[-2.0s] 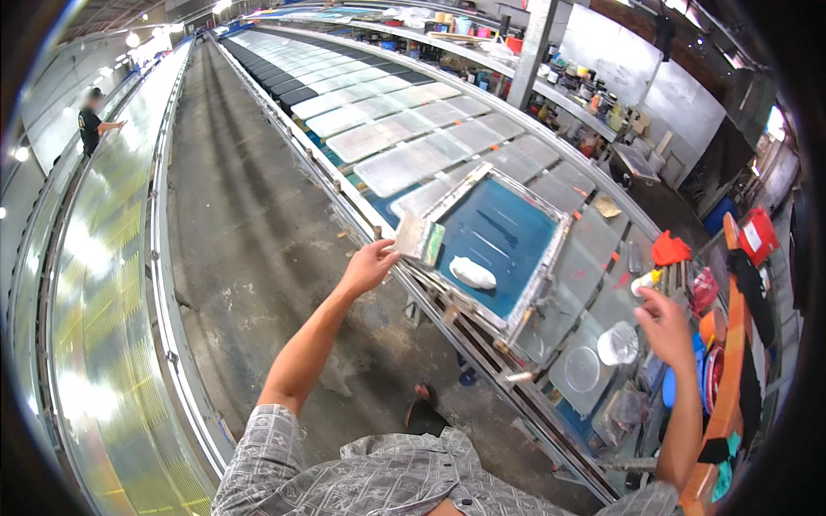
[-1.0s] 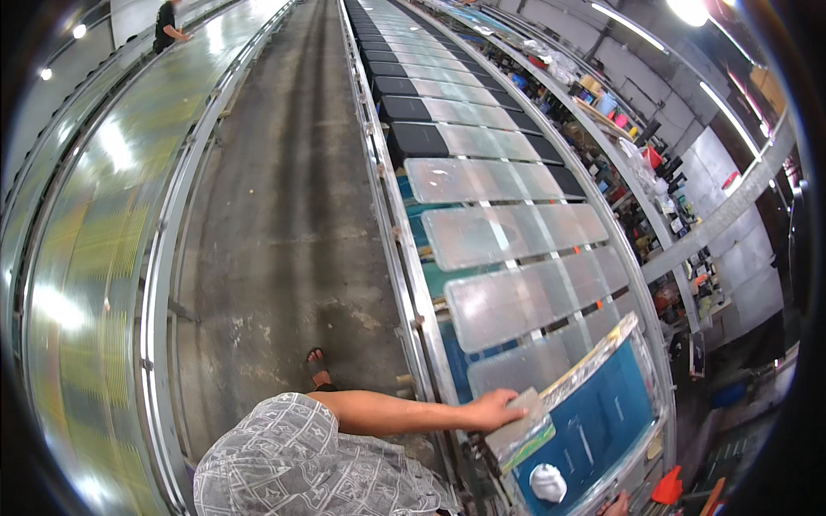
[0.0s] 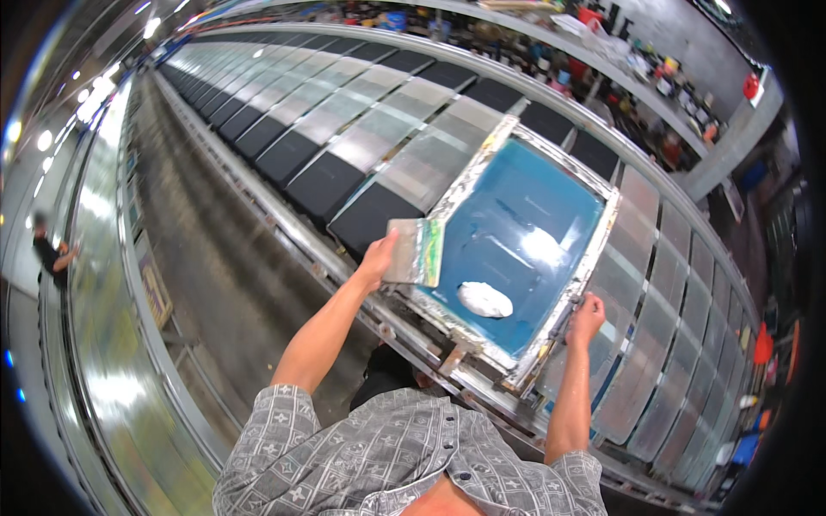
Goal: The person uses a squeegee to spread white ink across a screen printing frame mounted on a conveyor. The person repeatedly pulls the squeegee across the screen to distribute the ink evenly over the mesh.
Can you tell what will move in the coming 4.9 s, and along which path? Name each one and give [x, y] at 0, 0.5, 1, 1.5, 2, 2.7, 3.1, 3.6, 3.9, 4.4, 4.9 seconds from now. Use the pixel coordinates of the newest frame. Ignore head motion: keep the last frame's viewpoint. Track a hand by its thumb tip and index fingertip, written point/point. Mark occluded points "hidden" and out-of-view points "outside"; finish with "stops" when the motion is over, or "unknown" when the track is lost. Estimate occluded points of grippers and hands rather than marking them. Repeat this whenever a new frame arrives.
blue mesh screen printing frame: [516, 248] [507, 252] [491, 254] stops
squeegee with green blade: [413, 252] [401, 255] [378, 270] [387, 220] [398, 263] [445, 250] [479, 293] [471, 283] [469, 291] [463, 299] [458, 293]
left hand: [396, 227]/[409, 238] [379, 235]/[390, 243] [351, 287]/[372, 272] [364, 201]/[374, 214] [386, 265]/[384, 260] [431, 248]/[429, 251] [455, 281]/[475, 290] [450, 279]/[459, 276] [447, 293]/[460, 286] [448, 296]/[455, 290] [450, 297]/[453, 290]
right hand: [590, 292]/[586, 296] [581, 310]/[578, 316] [565, 301]/[563, 305] [563, 299]/[557, 304] [565, 305]/[560, 309] [559, 286]/[573, 276] [559, 299]/[556, 302] stops

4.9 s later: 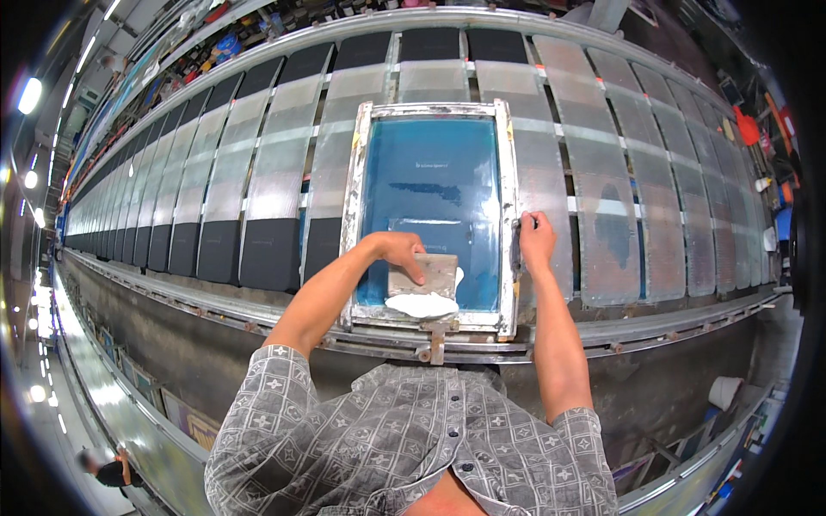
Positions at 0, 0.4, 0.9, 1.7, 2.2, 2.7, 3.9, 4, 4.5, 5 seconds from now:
blue mesh screen printing frame: [431, 215] [430, 212] [432, 210] [432, 218] [431, 218] [431, 220] [356, 216] [357, 216] [356, 219] [296, 213]
squeegee with green blade: [423, 277] [433, 232] [433, 284] [440, 215] [437, 286] [434, 276] [346, 253] [352, 229] [349, 282] [282, 273]
left hand: [419, 284]/[420, 272] [418, 235]/[422, 229] [420, 293]/[428, 278] [429, 224]/[429, 214] [422, 288]/[430, 277] [420, 285]/[422, 273] [337, 260]/[337, 251] [341, 236]/[343, 226] [333, 282]/[337, 278] [272, 276]/[276, 267]
right hand: [525, 213]/[528, 216] [526, 210]/[528, 214] [532, 212]/[533, 216] [528, 221]/[528, 227] [529, 219]/[530, 225] [529, 218]/[531, 226] [446, 216]/[451, 223] [446, 215]/[451, 222] [448, 217]/[451, 224] [372, 214]/[374, 223]

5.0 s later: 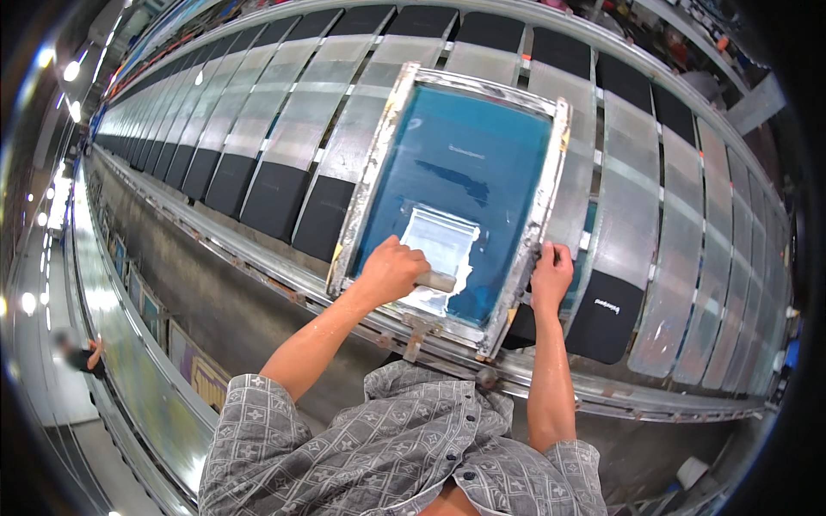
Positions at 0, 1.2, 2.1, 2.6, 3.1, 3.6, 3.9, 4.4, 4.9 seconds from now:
blue mesh screen printing frame: [452, 206] [422, 194] [362, 185] [370, 178] [415, 160] [407, 164] [360, 179] [315, 167] [317, 173]
squeegee with green blade: [430, 280] [400, 267] [359, 203] [320, 247] [302, 241] [302, 250] [333, 251] [286, 227] [304, 174]
left hand: [413, 279]/[424, 271] [383, 267]/[392, 260] [345, 207]/[347, 199] [314, 251]/[321, 240] [296, 241]/[305, 232] [293, 248]/[305, 238] [312, 247]/[326, 241] [275, 227]/[281, 222] [295, 180]/[295, 172]
right hand: [548, 244]/[543, 252] [525, 225]/[521, 233] [446, 212]/[449, 218] [426, 209]/[434, 207] [409, 201]/[419, 202] [409, 207]/[418, 208] [435, 207]/[441, 211] [384, 189]/[390, 192] [379, 189]/[386, 195]

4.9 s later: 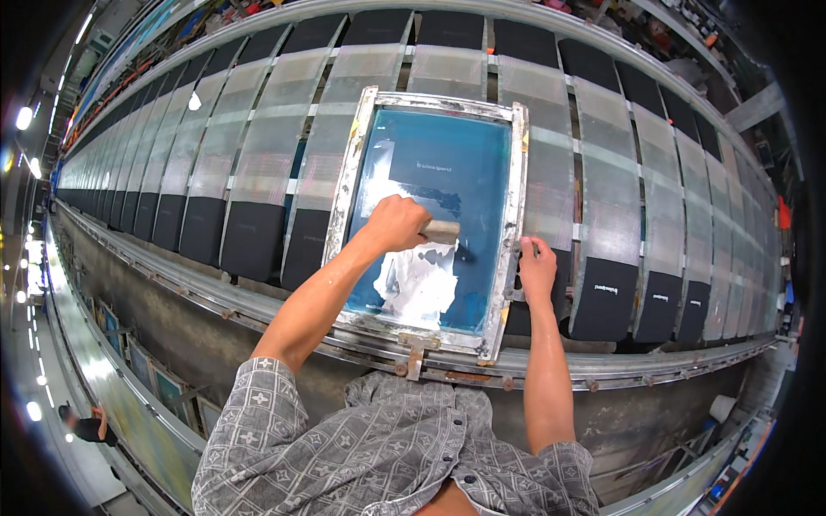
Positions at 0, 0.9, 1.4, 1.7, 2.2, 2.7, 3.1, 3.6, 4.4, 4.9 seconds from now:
blue mesh screen printing frame: [429, 222] [353, 205] [350, 211] [348, 212] [289, 198] [284, 203] [285, 203] [229, 193] stops
squeegee with green blade: [435, 231] [337, 278] [343, 218] [334, 276] [267, 263] [270, 206] [257, 263] [212, 248] [212, 247] [215, 230]
left hand: [423, 240]/[419, 229] [327, 279]/[331, 274] [330, 225]/[330, 215] [321, 271]/[320, 267] [257, 262]/[261, 258] [263, 213]/[262, 205] [246, 261]/[249, 257] [205, 252]/[207, 245] [207, 250]/[208, 243] [206, 237]/[211, 227]
right hand: [525, 240]/[524, 242] [454, 222]/[454, 226] [440, 225]/[443, 230] [441, 224]/[444, 229] [368, 209]/[372, 213] [352, 210]/[359, 217] [356, 207]/[361, 212] [281, 199]/[287, 203] stops

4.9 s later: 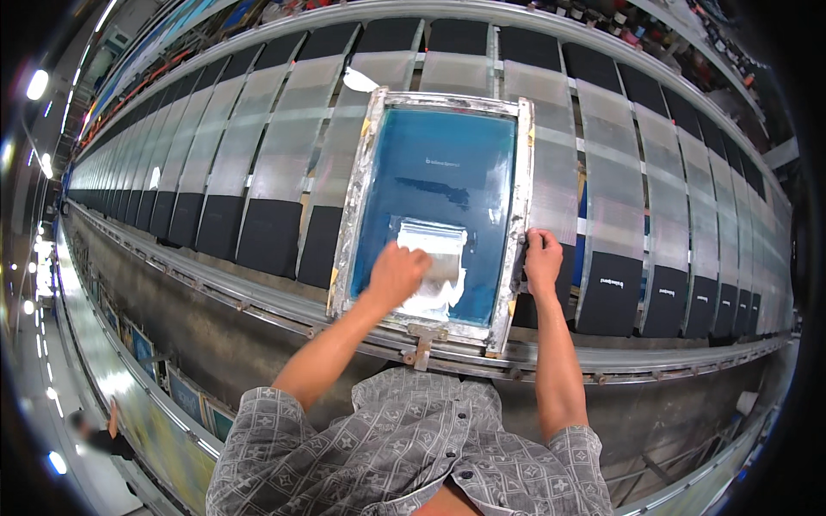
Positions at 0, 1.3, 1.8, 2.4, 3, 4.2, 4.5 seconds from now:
blue mesh screen printing frame: [435, 219] [372, 209] [370, 208] [305, 193] [311, 201] [250, 182] [262, 183]
squeegee with green blade: [436, 266] [375, 215] [355, 272] [287, 255] [300, 238] [236, 241] [225, 242]
left hand: [416, 275]/[429, 262] [364, 222]/[365, 210] [335, 272]/[346, 264] [282, 257]/[281, 249] [292, 242]/[291, 237] [229, 248]/[230, 238] [220, 248]/[220, 238]
right hand: [533, 231]/[532, 234] [461, 221]/[463, 226] [461, 212]/[462, 217] [374, 205]/[380, 208] [381, 208]/[387, 213] [297, 195]/[302, 197] [285, 201]/[288, 203]

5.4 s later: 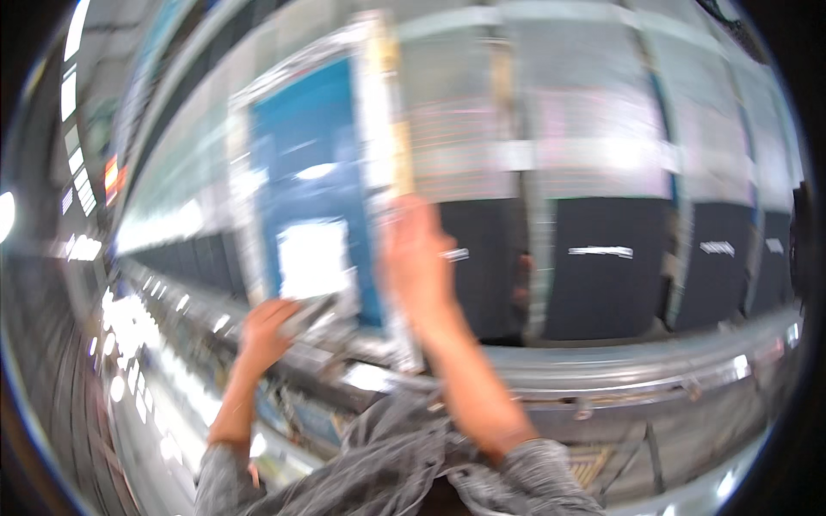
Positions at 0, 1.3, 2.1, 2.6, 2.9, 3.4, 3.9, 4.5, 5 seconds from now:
blue mesh screen printing frame: [316, 204] [342, 198] [335, 201] [264, 211] [273, 213] [279, 210] [272, 211] [242, 216] [244, 217]
squeegee with green blade: [307, 316] [327, 218] [326, 298] [266, 290] [257, 227] [270, 284] [251, 304] [225, 264] [231, 254]
left hand: [289, 331]/[293, 307] [315, 233]/[319, 220] [313, 304]/[317, 290] [258, 295]/[258, 288] [253, 240]/[251, 229] [263, 287]/[261, 278] [246, 301]/[245, 292] [222, 271]/[220, 261] [227, 265]/[226, 254]
right hand: [389, 219]/[397, 207] [452, 189]/[464, 190] [444, 181]/[454, 183] [326, 200]/[340, 201] [332, 202]/[347, 202] [341, 201]/[354, 203] [325, 193]/[340, 195] [276, 210]/[291, 211] [279, 215]/[290, 218]

